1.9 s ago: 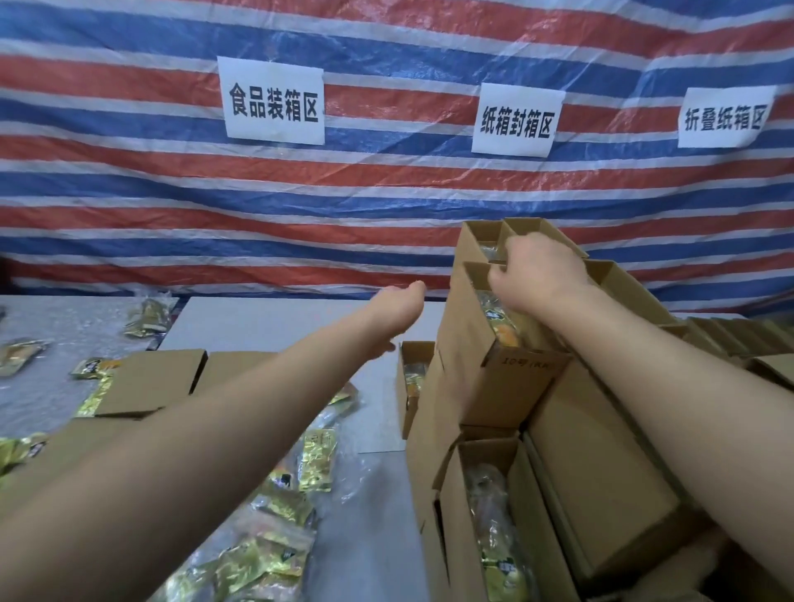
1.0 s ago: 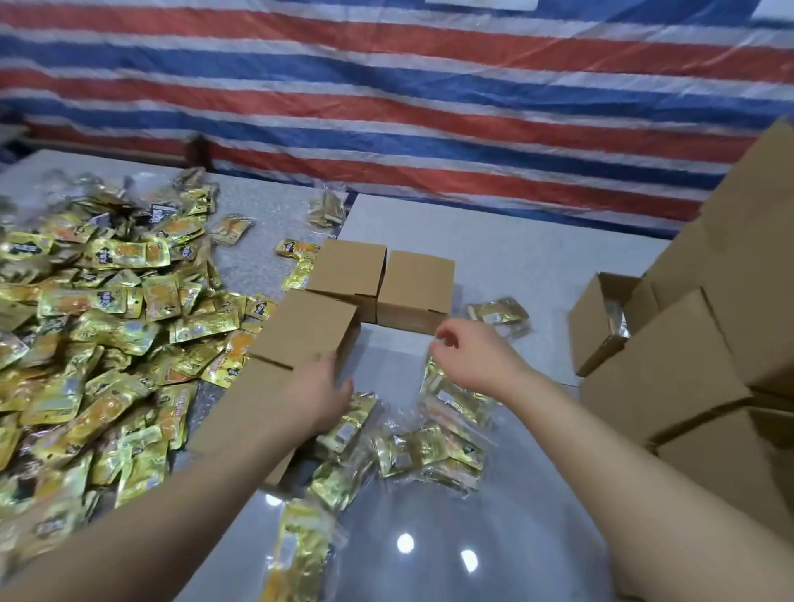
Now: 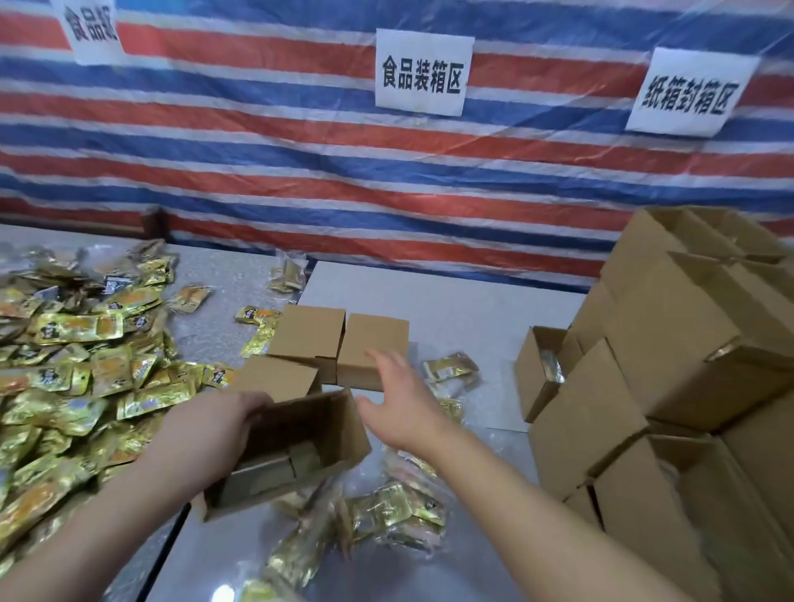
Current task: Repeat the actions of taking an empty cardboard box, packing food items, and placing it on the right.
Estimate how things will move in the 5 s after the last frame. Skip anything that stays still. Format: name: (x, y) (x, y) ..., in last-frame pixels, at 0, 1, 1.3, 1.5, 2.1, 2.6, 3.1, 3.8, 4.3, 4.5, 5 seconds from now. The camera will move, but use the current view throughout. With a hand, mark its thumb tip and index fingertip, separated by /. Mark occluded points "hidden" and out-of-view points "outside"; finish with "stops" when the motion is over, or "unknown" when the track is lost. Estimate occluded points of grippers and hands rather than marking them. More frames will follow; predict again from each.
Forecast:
open cardboard box: (285, 453) outside outside outside outside outside outside outside outside outside outside
clear bag of gold snack packets: (416, 465) (416, 465) (416, 465) (416, 465) (419, 487) (486, 452) (514, 587) outside outside outside outside
clear bag of gold snack packets: (263, 592) (263, 592) (263, 592) (263, 592) (263, 592) (263, 592) (263, 592) (263, 592) (263, 592) outside outside
left hand: (254, 409)/(275, 404) (440, 577)/(434, 576) (441, 548)/(431, 536) (427, 483)/(430, 448) (425, 497)/(424, 461) (516, 422)/(494, 414) (419, 512)/(417, 498) (402, 590)/(406, 593) (386, 583)/(384, 570) outside/(268, 584) outside
right hand: (358, 393)/(364, 349) (486, 593)/(478, 578) outside/(475, 586) (480, 553)/(482, 529) (508, 532)/(504, 527) (493, 430)/(464, 408) (488, 592)/(468, 521) outside outside outside (448, 578)/(436, 588)

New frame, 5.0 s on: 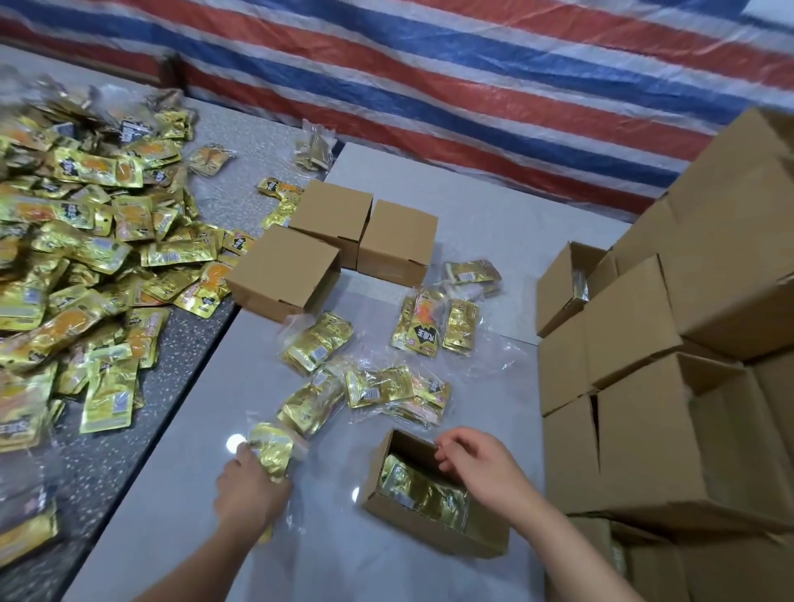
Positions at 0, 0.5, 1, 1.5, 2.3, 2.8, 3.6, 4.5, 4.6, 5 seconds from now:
open cardboard box: (434, 496) (434, 496) (434, 496) (441, 491) (442, 496) (442, 492) (433, 471) outside outside (792, 404)
clear bag of gold snack packets: (273, 465) (475, 403) (608, 472) (435, 473) (421, 481) (457, 478) (469, 489) outside outside outside
left hand: (290, 477)/(249, 456) (441, 385)/(410, 332) (466, 388)/(450, 369) (411, 464)/(405, 428) (399, 439)/(405, 432) (401, 436)/(408, 433) (440, 476)/(415, 443) outside outside outside
right hand: (445, 442)/(432, 448) (423, 352)/(381, 351) (515, 420)/(504, 387) (414, 488)/(422, 465) (417, 499)/(422, 482) (395, 476)/(391, 489) (480, 474)/(478, 456) outside outside outside

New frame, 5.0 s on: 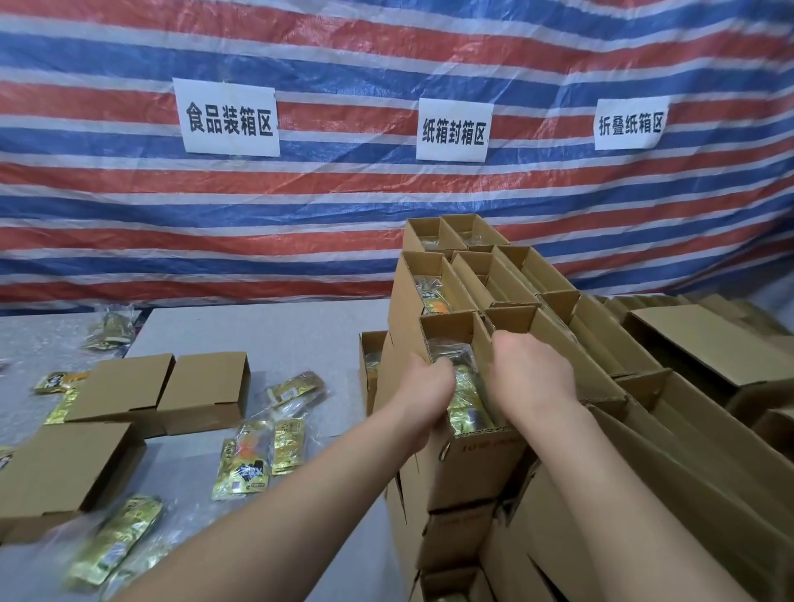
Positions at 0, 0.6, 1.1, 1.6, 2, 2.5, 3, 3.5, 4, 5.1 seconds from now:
open cardboard box: (65, 479) (65, 479) (65, 479) (65, 479) (65, 479) (58, 474) (81, 465) (171, 467) outside outside
clear bag of gold snack packets: (462, 395) (465, 394) (459, 393) (450, 394) (449, 365) stops
clear bag of gold snack packets: (115, 539) (115, 539) (115, 539) (115, 539) (115, 539) (115, 539) (115, 539) (115, 539) (115, 539) (118, 454)
left hand: (445, 369)/(436, 357) (447, 359)/(420, 347) (432, 357)/(420, 347) (415, 333)/(413, 333) (279, 352)/(299, 351) (101, 469)/(74, 458) (21, 476)/(34, 456) (121, 436)/(130, 443) (235, 578)/(241, 580) (144, 473)/(108, 467)
right hand: (501, 358)/(495, 354) (496, 353)/(495, 343) (494, 359)/(488, 359) (453, 326)/(469, 319) (305, 312)/(325, 307) (211, 412)/(224, 410) (195, 432)/(206, 434) (184, 417)/(186, 420) (278, 580)/(282, 582) (208, 463)/(214, 458)

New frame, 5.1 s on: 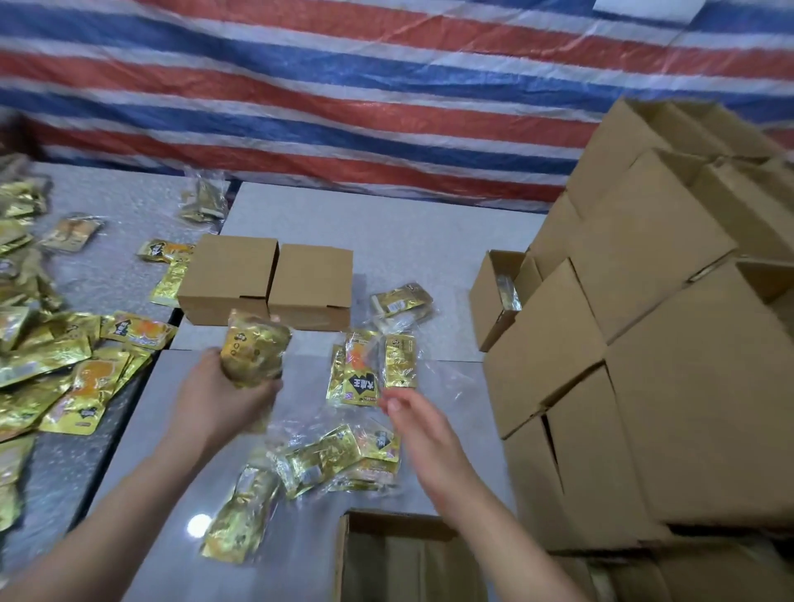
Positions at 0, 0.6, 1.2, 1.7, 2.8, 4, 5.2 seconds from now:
open cardboard box: (409, 561) (409, 561) (410, 581) (424, 569) (418, 576) stops
clear bag of gold snack packets: (253, 357) (471, 432) (409, 558) (371, 589) (405, 580) stops
clear bag of gold snack packets: (370, 457) (370, 457) (370, 457) (370, 457) (370, 457) (376, 465) (503, 428)
left hand: (283, 384)/(245, 371) (482, 464)/(477, 408) (365, 508)/(378, 496) (365, 513)/(375, 515) (329, 470)/(317, 420) (382, 482)/(395, 429) (467, 402)/(483, 390)
right hand: (381, 405)/(376, 392) (450, 412)/(458, 374) outside/(387, 521) (379, 578)/(365, 549) (444, 521)/(429, 530) (477, 535)/(469, 543) (497, 399)/(449, 396)

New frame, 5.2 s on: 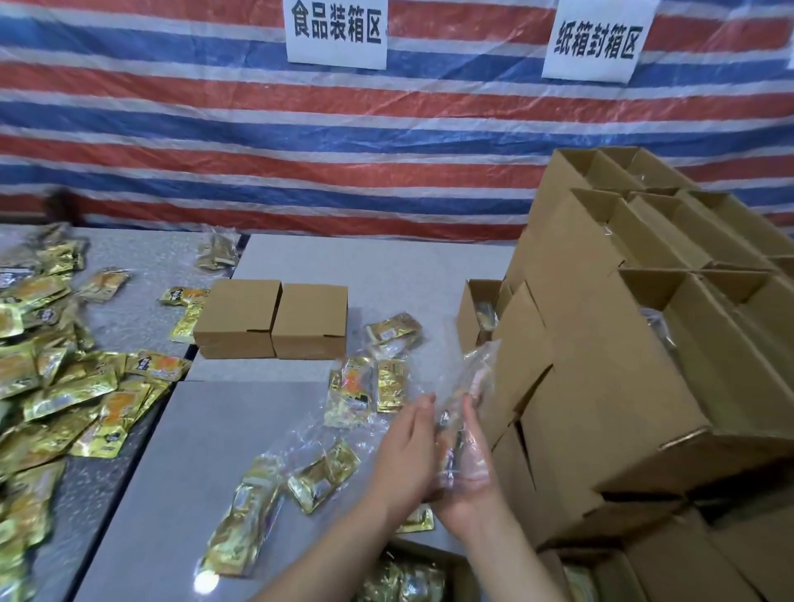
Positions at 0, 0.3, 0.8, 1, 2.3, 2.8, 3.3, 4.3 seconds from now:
open cardboard box: (416, 575) (416, 575) (406, 588) (409, 582) (410, 597) (439, 584) outside (636, 598)
clear bag of gold snack packets: (462, 422) (460, 460) (381, 593) (370, 582) outside outside outside outside
left hand: (427, 399)/(444, 391) (406, 432)/(420, 427) (361, 527)/(366, 538) (355, 526)/(359, 541) (371, 520)/(353, 497) (420, 579)/(417, 542) outside/(622, 584) (666, 596)/(631, 571)
right hand: (452, 396)/(417, 398) (435, 472)/(438, 444) outside/(402, 586) (390, 600)/(374, 555) (432, 561)/(420, 551) (496, 589)/(486, 533) outside/(741, 591) outside/(687, 568)

